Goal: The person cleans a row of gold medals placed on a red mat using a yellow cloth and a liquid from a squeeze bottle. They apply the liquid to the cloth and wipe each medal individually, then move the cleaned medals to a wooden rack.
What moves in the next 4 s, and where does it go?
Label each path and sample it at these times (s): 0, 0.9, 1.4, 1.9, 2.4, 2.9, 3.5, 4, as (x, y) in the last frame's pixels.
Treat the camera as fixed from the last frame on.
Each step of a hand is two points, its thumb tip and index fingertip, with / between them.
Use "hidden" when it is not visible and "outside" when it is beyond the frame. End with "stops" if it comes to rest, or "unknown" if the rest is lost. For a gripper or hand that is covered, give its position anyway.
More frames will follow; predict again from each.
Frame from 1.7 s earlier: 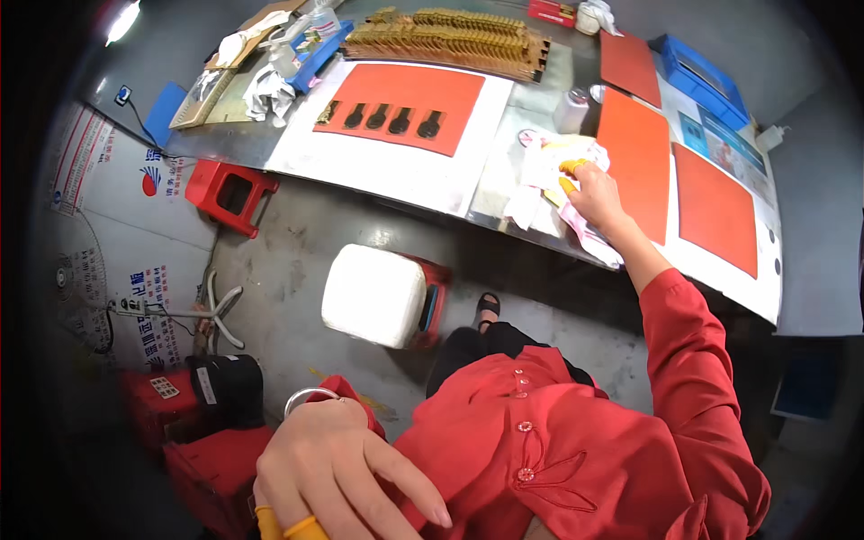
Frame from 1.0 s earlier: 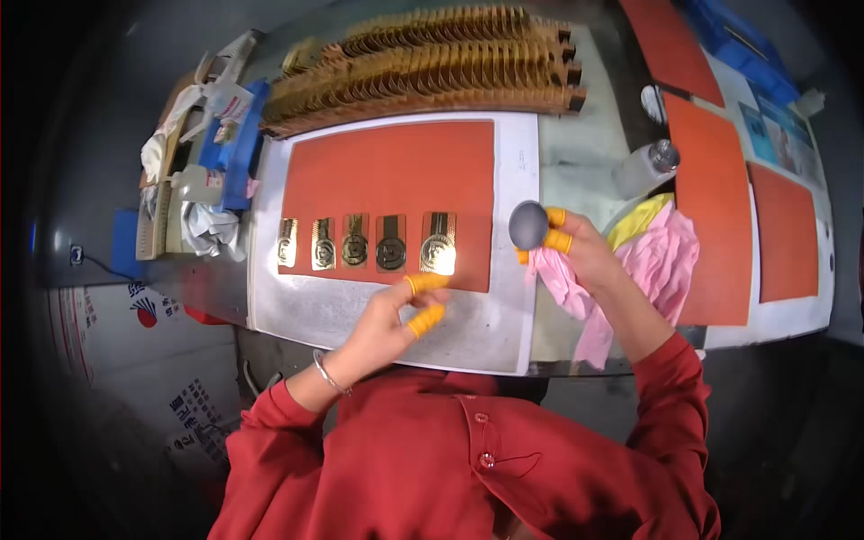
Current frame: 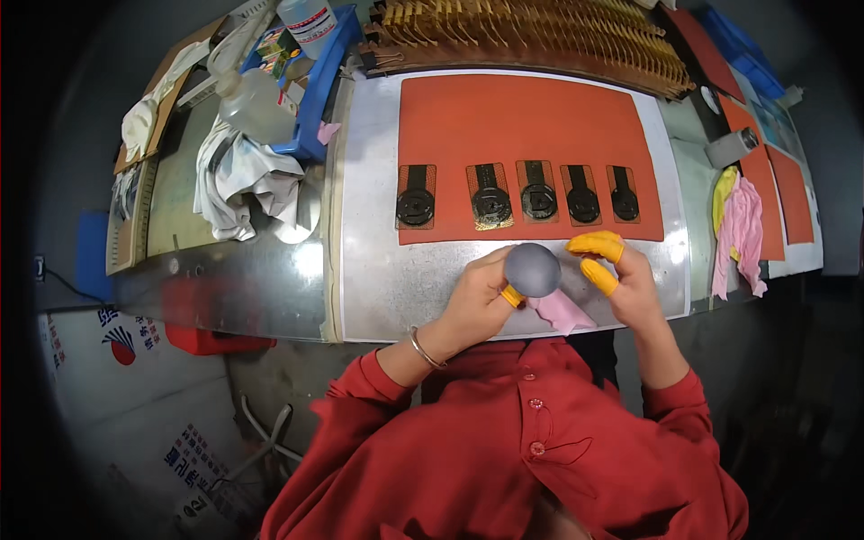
pink cloth with round grey pad: (543, 283) (671, 288) (590, 276) (559, 304) (435, 280) (326, 59) (301, 58) (301, 57)
left hand: (531, 285)/(543, 279) (381, 205)/(352, 190) (475, 253)/(438, 185) (498, 271)/(479, 226) (389, 246)/(436, 259) (279, 111)/(232, 109) (290, 102)/(254, 103) (288, 99)/(255, 103)
right hand: (582, 268)/(574, 245) (678, 264)/(652, 267) (554, 251)/(550, 273) (496, 273)/(504, 287) (418, 300)/(419, 278) (306, 2)/(296, 7) (282, 8)/(271, 11) (279, 8)/(268, 14)

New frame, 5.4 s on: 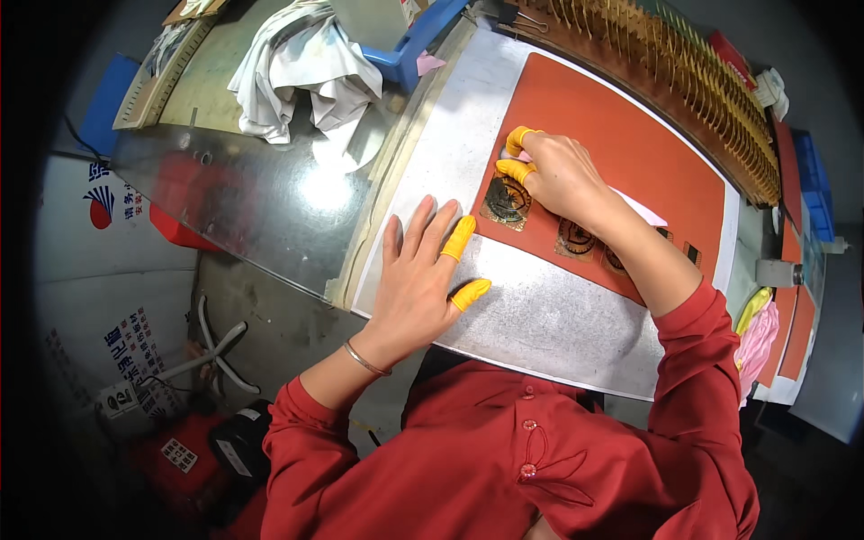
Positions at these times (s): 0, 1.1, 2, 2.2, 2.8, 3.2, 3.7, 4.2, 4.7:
pink cloth with round grey pad: (574, 185) (606, 210) (621, 195) (607, 199) (612, 191) (621, 183) (624, 188) (632, 179) (622, 186)
left hand: (478, 281)/(464, 224) (480, 278)/(463, 232) (477, 281)/(455, 255) (475, 279)/(460, 241) (471, 278)/(462, 238) (468, 276)/(462, 240) (470, 282)/(465, 246) (471, 284)/(459, 248) (469, 285)/(458, 248)
right hand: (504, 162)/(517, 155) (500, 188)/(500, 180) (512, 182)/(508, 170) (508, 201)/(501, 190) (515, 198)/(513, 190) (510, 167)/(512, 156) (534, 195)/(529, 189) (530, 156)/(533, 150) (523, 165)/(522, 159)

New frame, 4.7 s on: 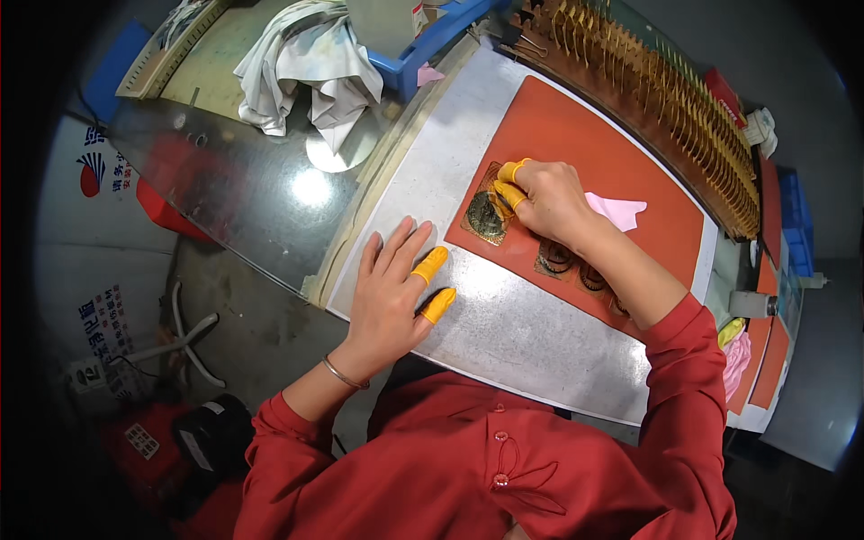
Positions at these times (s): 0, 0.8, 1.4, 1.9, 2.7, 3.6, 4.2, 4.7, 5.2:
pink cloth with round grey pad: (602, 209) (621, 212) (600, 215) (544, 196) (585, 226) (546, 205) (599, 255) (615, 245) (546, 181)
right hand: (507, 181)/(507, 175) (521, 161)/(521, 156) (502, 202)/(499, 194) (515, 182)/(514, 176) (475, 220)/(468, 213) (520, 212)/(516, 207) (520, 294)/(524, 287) (603, 233)/(603, 241) (515, 156)/(520, 159)

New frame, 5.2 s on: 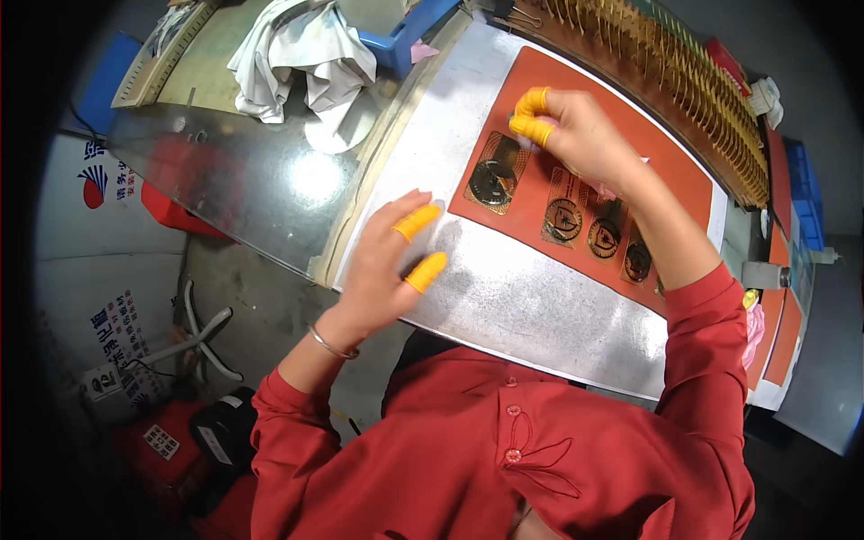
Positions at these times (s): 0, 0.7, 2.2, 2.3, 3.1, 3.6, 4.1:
pink cloth with round grey pad: (547, 148) outside (607, 197) (608, 198) (634, 230) stops
translucent squeeze bottle: (378, 12) outside (375, 3) stops
left hand: (436, 257)/(431, 212) (385, 10)/outside (522, 319)/(529, 273) (524, 319)/(529, 273) (525, 314)/(528, 273) stops
right hand: (514, 124)/(519, 128) outside (557, 189)/(560, 178) (554, 186)/(557, 176) (542, 209)/(545, 201) (545, 208)/(548, 200) (554, 226)/(553, 219)

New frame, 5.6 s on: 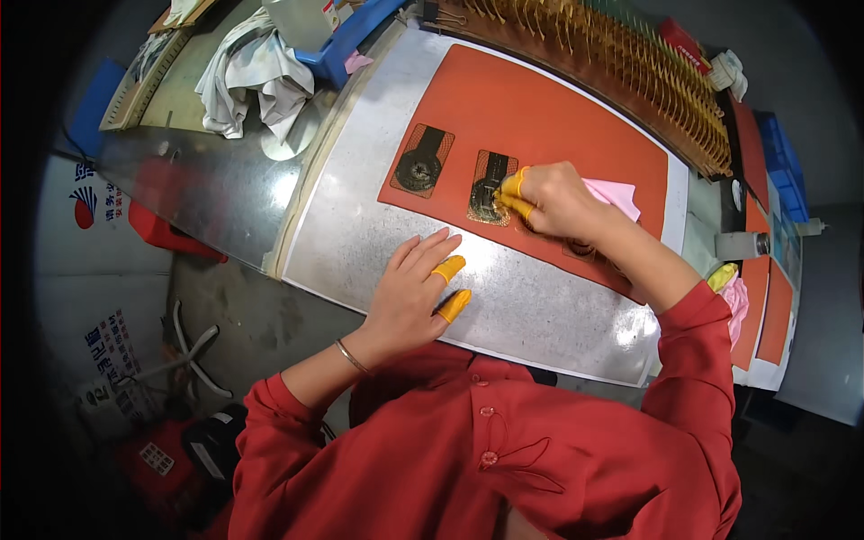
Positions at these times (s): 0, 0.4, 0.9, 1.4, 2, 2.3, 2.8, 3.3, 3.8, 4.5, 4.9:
pink cloth with round grey pad: (597, 194) (606, 191) (596, 184) (601, 186) (585, 174) (589, 209) (583, 215) (590, 209) (589, 206) (530, 141) (616, 203)
left hand: (460, 294)/(460, 264) (459, 296)/(459, 266) (458, 296)/(457, 268) (459, 297)/(459, 270) (458, 297)/(459, 270) (457, 294)/(458, 269) (456, 293)/(456, 267) (458, 293)/(457, 269) (457, 292)/(456, 268) (460, 287)/(463, 238) (483, 237)/(498, 145)
right hand: (515, 208)/(522, 207) (516, 191)/(516, 187) (499, 159)/(498, 153) (507, 157)/(506, 152) (502, 152)/(502, 146) (495, 194)/(502, 188) (493, 212)/(495, 204) (500, 224)/(501, 218) (496, 213)/(494, 207) (512, 140)/(513, 140) (606, 181)/(603, 183)

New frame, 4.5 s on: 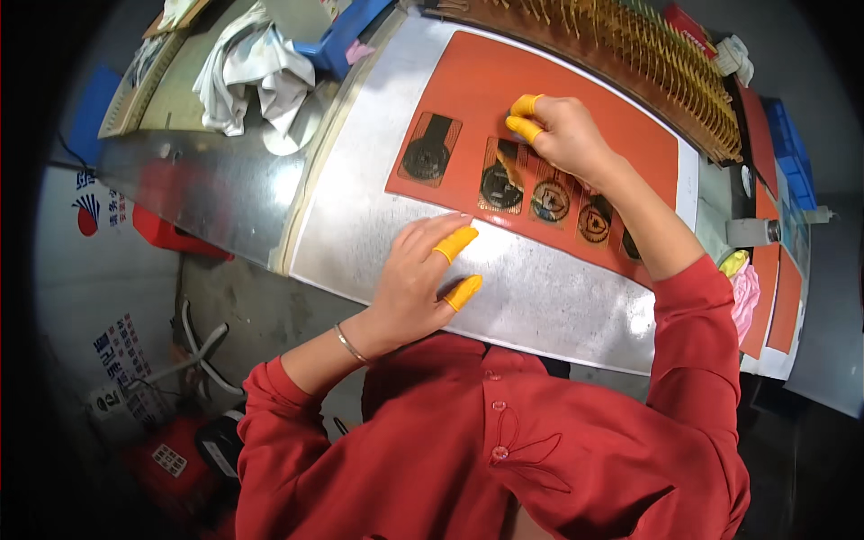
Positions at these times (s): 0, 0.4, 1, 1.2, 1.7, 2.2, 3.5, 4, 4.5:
pink cloth with round grey pad: (540, 127) (629, 189) (631, 210) (626, 205) (604, 189) (550, 185) (525, 70) outside outside
translucent squeeze bottle: (300, 18) (300, 18) (300, 18) (300, 18) (300, 18) (300, 18) (300, 18) outside outside
gold medal plate: (504, 177) (505, 180) (503, 192) (494, 166) stops
left hand: (473, 278)/(474, 228) (495, 226)/(507, 132) (489, 226)/(510, 138) (471, 196)/(515, 119) (340, 227)/(332, 184) (339, 231)/(332, 205) (265, 82)/(229, 61) (330, 21)/(290, 8) (328, 20)/(293, 11)
right hand: (521, 127)/(522, 126) (619, 167)/(616, 169) (620, 195)/(618, 193) (610, 188)/(609, 186) (506, 161)/(513, 158) (491, 146)/(493, 145) outside/(483, 11) outside outside

